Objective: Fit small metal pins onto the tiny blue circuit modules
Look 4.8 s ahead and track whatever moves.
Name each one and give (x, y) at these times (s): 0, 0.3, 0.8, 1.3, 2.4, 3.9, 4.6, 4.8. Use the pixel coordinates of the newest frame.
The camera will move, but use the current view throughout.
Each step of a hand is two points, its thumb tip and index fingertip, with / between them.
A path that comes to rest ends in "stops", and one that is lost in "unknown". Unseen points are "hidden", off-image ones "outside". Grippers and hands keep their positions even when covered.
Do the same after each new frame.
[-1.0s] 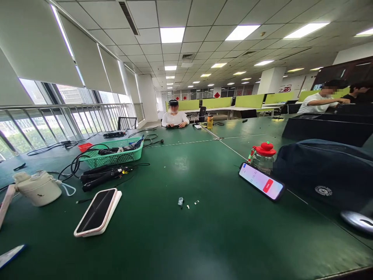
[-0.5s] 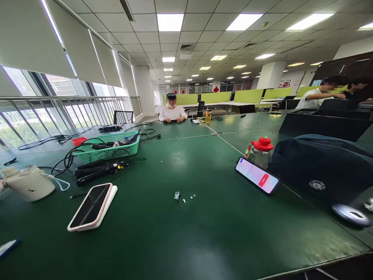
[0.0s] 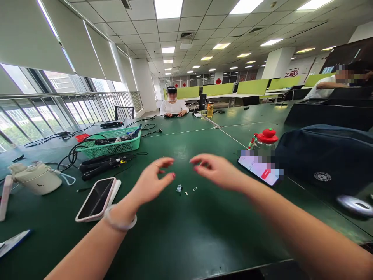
left hand: (176, 183)/(175, 166) (181, 192)/(185, 183) (180, 189)/(182, 184) (180, 190)/(181, 184) (177, 187)/(181, 182) (181, 187)/(178, 184) (184, 186)/(177, 184) (184, 187)/(178, 184)
right hand: (193, 180)/(189, 174) (186, 194)/(183, 188) (185, 194)/(184, 190) (185, 195)/(188, 192) (184, 192)/(180, 184) (186, 184)/(181, 183) (183, 186)/(182, 187) (183, 185)/(182, 188)

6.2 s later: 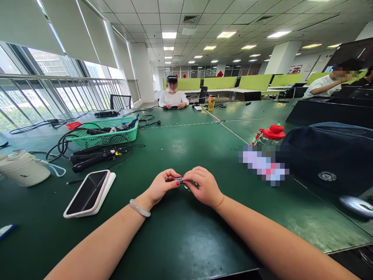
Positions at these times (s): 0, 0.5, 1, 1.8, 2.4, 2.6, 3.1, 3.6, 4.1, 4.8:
left hand: (181, 184)/(178, 178) (181, 178)/(178, 174) (182, 178)/(178, 175) (183, 178)/(181, 176) (183, 183)/(182, 178) (183, 182)/(182, 177) (183, 181)/(181, 177) (186, 190)/(185, 184) (182, 182)/(180, 177) (183, 182)/(180, 177)
right hand: (184, 181)/(182, 182) (188, 176)/(187, 178) (191, 188)/(191, 190) (194, 183)/(189, 187) (191, 189)/(188, 187) (190, 189)/(188, 189) (190, 188)/(191, 191) (189, 183)/(187, 185) stops

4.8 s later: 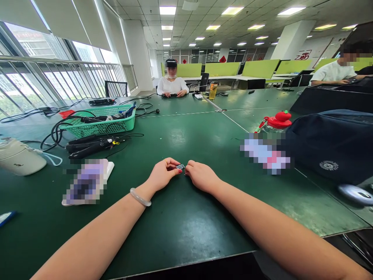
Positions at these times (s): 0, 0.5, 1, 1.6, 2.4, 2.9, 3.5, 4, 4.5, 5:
tiny blue circuit module: (181, 167) (184, 173) (185, 174) (183, 170) stops
left hand: (182, 171)/(179, 166) (186, 177)/(184, 171) (187, 179)/(184, 172) (184, 174)/(182, 168) (185, 173)/(182, 168) (185, 172)/(182, 169) (183, 170)/(180, 166) (184, 171)/(181, 168) stops
right hand: (188, 173)/(188, 174) (188, 169)/(186, 172) (188, 169)/(189, 165) (194, 186)/(194, 187) (188, 168)/(188, 170) (189, 169)/(187, 171) (190, 168)/(184, 167) (194, 176)/(195, 178) stops

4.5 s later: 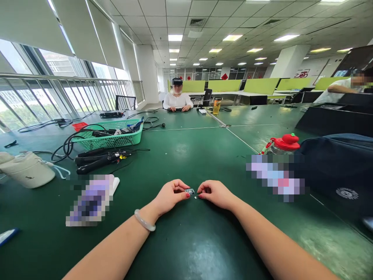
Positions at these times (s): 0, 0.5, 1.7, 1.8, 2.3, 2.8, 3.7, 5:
right hand: (199, 195)/(198, 195) (201, 194)/(200, 198) (196, 189)/(195, 191) (196, 189)/(195, 191) (196, 191)/(191, 189) (197, 191)/(191, 187) (196, 192)/(192, 186) (188, 195)/(191, 193)

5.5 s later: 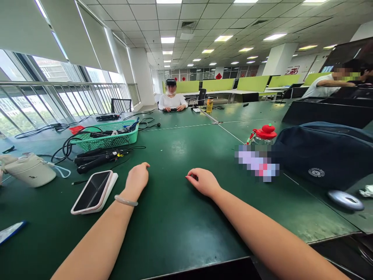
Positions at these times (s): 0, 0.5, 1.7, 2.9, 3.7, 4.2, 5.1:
right hand: (187, 177)/(189, 179) (189, 176)/(189, 179) (183, 186)/(184, 180) (185, 184)/(182, 186) (186, 182)/(186, 172) (187, 181)/(184, 170) (186, 181)/(183, 168)

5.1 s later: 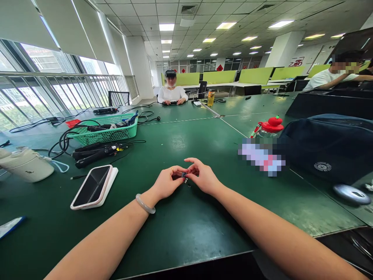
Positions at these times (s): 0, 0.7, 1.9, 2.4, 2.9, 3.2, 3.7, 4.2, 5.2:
left hand: (186, 179)/(188, 172) (181, 175)/(182, 167) (184, 177)/(184, 170) (185, 178)/(185, 171) (185, 178)/(184, 173) stops
right hand: (188, 175)/(185, 162) (190, 184)/(188, 184) (186, 173)/(185, 174) (187, 174)/(188, 172) (186, 175)/(188, 178) (189, 177)/(188, 178) (188, 178)/(189, 180) (191, 177)/(189, 179) (187, 169)/(187, 169)

